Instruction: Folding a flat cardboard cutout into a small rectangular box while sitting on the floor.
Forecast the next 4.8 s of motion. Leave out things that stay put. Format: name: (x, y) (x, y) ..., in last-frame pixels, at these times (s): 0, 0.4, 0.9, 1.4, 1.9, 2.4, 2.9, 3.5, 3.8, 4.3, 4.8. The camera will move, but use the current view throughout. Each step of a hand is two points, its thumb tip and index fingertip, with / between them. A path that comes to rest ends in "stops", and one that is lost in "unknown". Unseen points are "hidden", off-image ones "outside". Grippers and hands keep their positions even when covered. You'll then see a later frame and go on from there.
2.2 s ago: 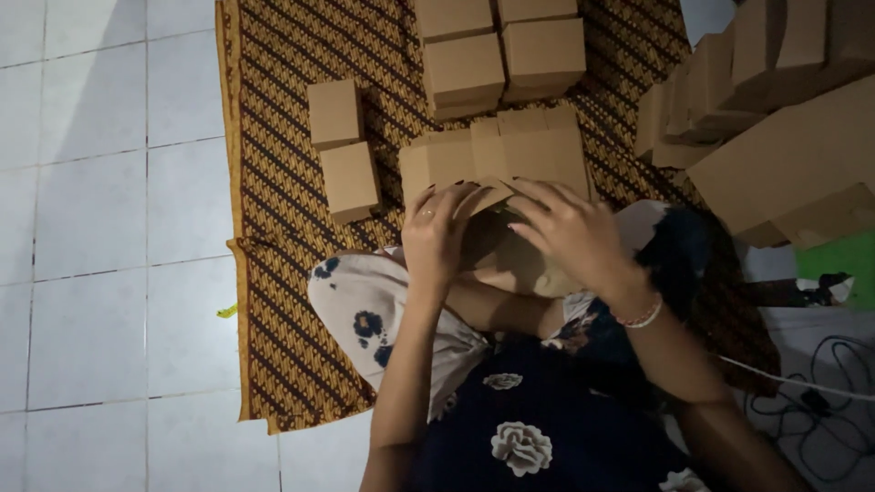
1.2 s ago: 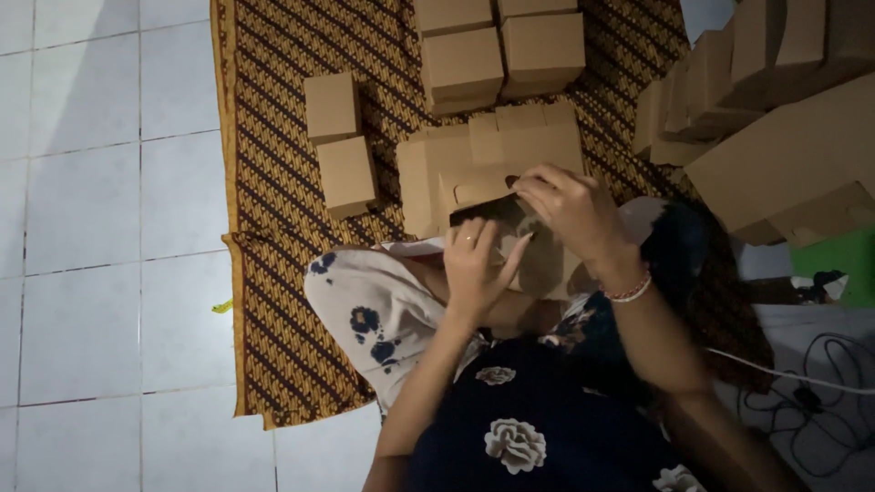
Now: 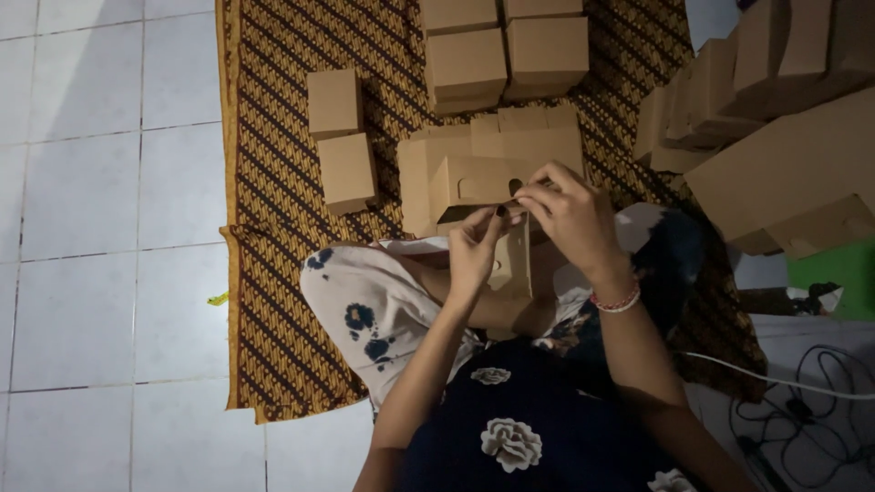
brown cardboard box with lid: (492, 219) (493, 219) (490, 218) (489, 219) (484, 219) (484, 215) (485, 212) (480, 209) (470, 214) (463, 216) (471, 216)
left hand: (503, 211)/(510, 206) (502, 209)/(508, 204) (502, 212)/(504, 203) (497, 219)/(501, 215) (496, 214)/(503, 215) (497, 219)/(497, 208) (501, 220)/(499, 218) (493, 211)/(484, 218) (470, 210)/(469, 213) (458, 201)/(460, 199) (453, 195)/(459, 192)
right hand: (522, 195)/(527, 196) (521, 196)/(525, 197) (518, 199)/(523, 202) (516, 204)/(525, 207) (515, 206)/(517, 205) (517, 206)/(519, 203) (517, 209)/(530, 158) (507, 205)/(513, 148) (519, 211)/(522, 165) (504, 258)/(516, 231) (527, 220)/(538, 221)

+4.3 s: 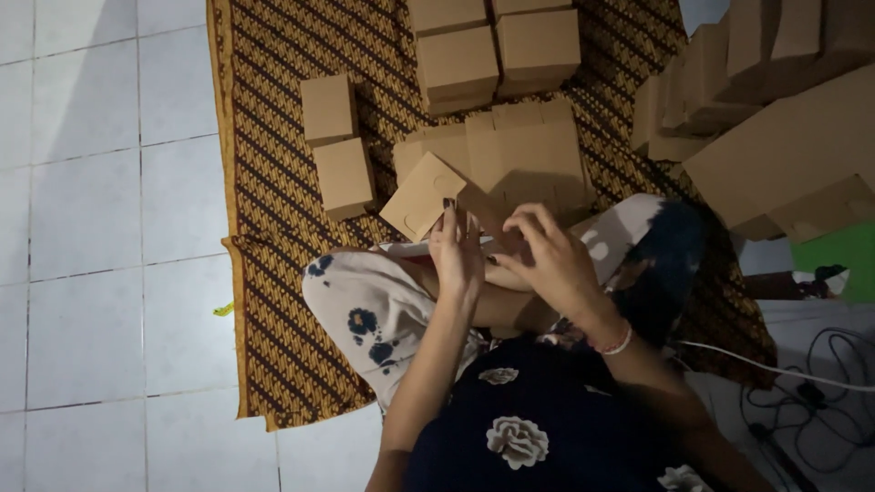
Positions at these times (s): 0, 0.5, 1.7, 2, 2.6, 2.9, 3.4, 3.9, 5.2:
brown cardboard box with lid: (458, 219) (465, 219) (492, 241) (483, 236) (483, 235) (483, 234) (486, 230) (487, 222) (497, 215)
left hand: (452, 204)/(455, 202) (445, 199)/(452, 195) (523, 221)/(528, 215) (519, 217)/(525, 211) (517, 212)/(522, 206) (512, 214)/(519, 208) (507, 211)/(514, 211) (497, 208)/(504, 208) (434, 219)/(440, 215)
right hand: (499, 259)/(509, 232) (521, 220)/(532, 221) (530, 204)/(538, 200) (526, 204)/(535, 201) (526, 205)/(532, 201) (525, 206)/(528, 202) (525, 203)/(521, 200) (524, 214)/(527, 211) (560, 182)/(553, 143)

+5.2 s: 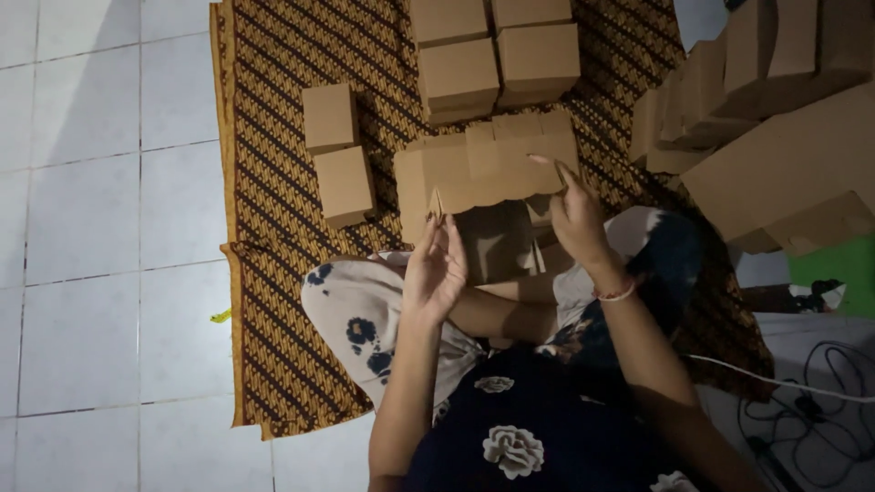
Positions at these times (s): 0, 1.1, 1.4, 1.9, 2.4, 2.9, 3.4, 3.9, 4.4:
brown cardboard box with lid: (495, 219) (502, 188) (499, 170) (490, 179) (489, 191) (471, 195) stops
left hand: (432, 223)/(437, 219) (515, 249)/(524, 213) (505, 250)/(468, 204) (500, 264)/(396, 189) (511, 264)/(430, 187) (502, 242)/(416, 180) (498, 242)/(405, 179) (503, 246)/(417, 172) (501, 235)/(398, 178)
right hand: (558, 187)/(551, 148) (587, 169)/(585, 114) (592, 162)/(596, 100) (594, 179)/(591, 119) (554, 202)/(533, 156) (507, 218)/(486, 198) (491, 226)/(483, 206) (494, 226)/(487, 202) (500, 231)/(482, 209)

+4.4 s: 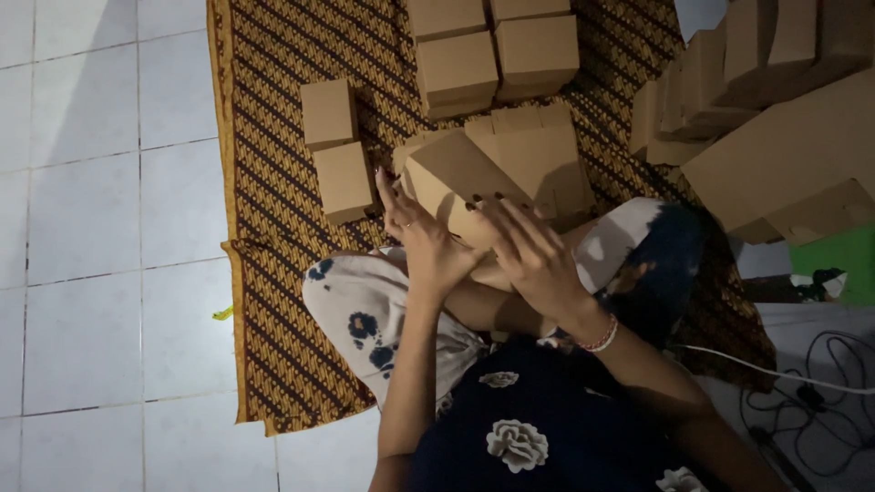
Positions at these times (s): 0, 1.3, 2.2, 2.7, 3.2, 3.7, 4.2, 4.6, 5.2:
brown cardboard box with lid: (465, 189) (473, 207) (467, 207) (465, 211) (470, 205) (476, 221) (488, 236) (516, 191) (579, 18)
left hand: (500, 234)/(396, 177) (463, 219)/(454, 204) (467, 234)/(435, 211) (463, 232)/(424, 211) (469, 246)/(423, 223) (426, 223)/(412, 207) (458, 252)/(432, 228) (478, 269)/(468, 241) (509, 268)/(494, 242)
right hand: (498, 230)/(481, 208) (507, 217)/(495, 186) (510, 220)/(486, 194) (479, 240)/(462, 210) (493, 246)/(481, 210) (509, 266)/(488, 252) (527, 263)/(548, 241) (559, 194)/(577, 188) (612, 29)/(626, 26)

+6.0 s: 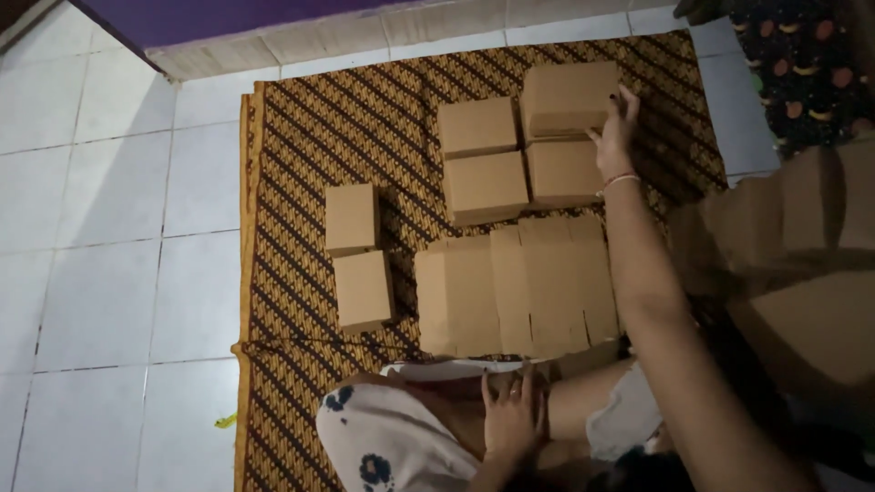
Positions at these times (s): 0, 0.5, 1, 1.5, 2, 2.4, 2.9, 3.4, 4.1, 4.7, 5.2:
brown cardboard box with lid: (570, 98) (563, 96) (593, 132) stops
brown cardboard box cutout: (518, 291) (518, 291) (518, 291) (518, 291) (528, 302) (528, 308) (532, 330) (521, 323) outside (548, 482) outside
left hand: (544, 396)/(524, 360) (542, 396)/(524, 360) (540, 399)/(522, 368) (535, 401)/(522, 370) (535, 403)/(523, 375) (538, 401)/(525, 376) (537, 400)/(525, 382) (536, 402)/(523, 376) (515, 406)/(493, 370) (497, 414)/(481, 373) (524, 472)/(542, 425)
right hand: (611, 98)/(615, 87) (604, 105)/(616, 94) (564, 226)/(579, 221) (575, 294)/(596, 293) (594, 273)/(607, 278) (609, 270)/(611, 276) (598, 277)/(599, 256) (581, 277)/(587, 260) (642, 426)/(643, 381) (551, 486)/(527, 437) (643, 403)/(643, 368)

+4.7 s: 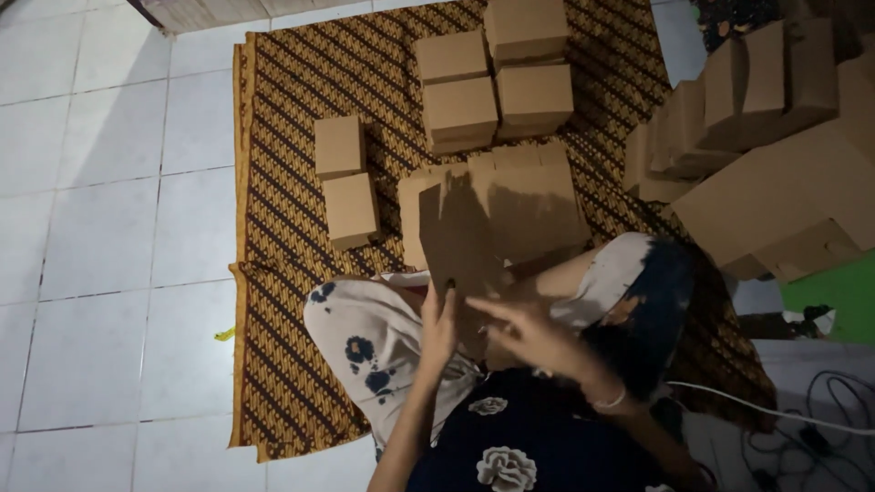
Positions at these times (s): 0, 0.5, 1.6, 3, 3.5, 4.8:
brown cardboard box cutout: (462, 260) (523, 265) (493, 265) (476, 239) (475, 239) (468, 240)
left hand: (452, 292)/(438, 259) (466, 315)/(481, 276) (463, 253)/(467, 293) (490, 272)/(487, 251) (497, 268)/(496, 248) (500, 269)/(498, 249)
right hand: (493, 333)/(473, 298) (559, 242)/(556, 207) (529, 262)/(531, 264) (544, 237)/(548, 237) (528, 243)/(533, 240) (523, 244)/(527, 242)

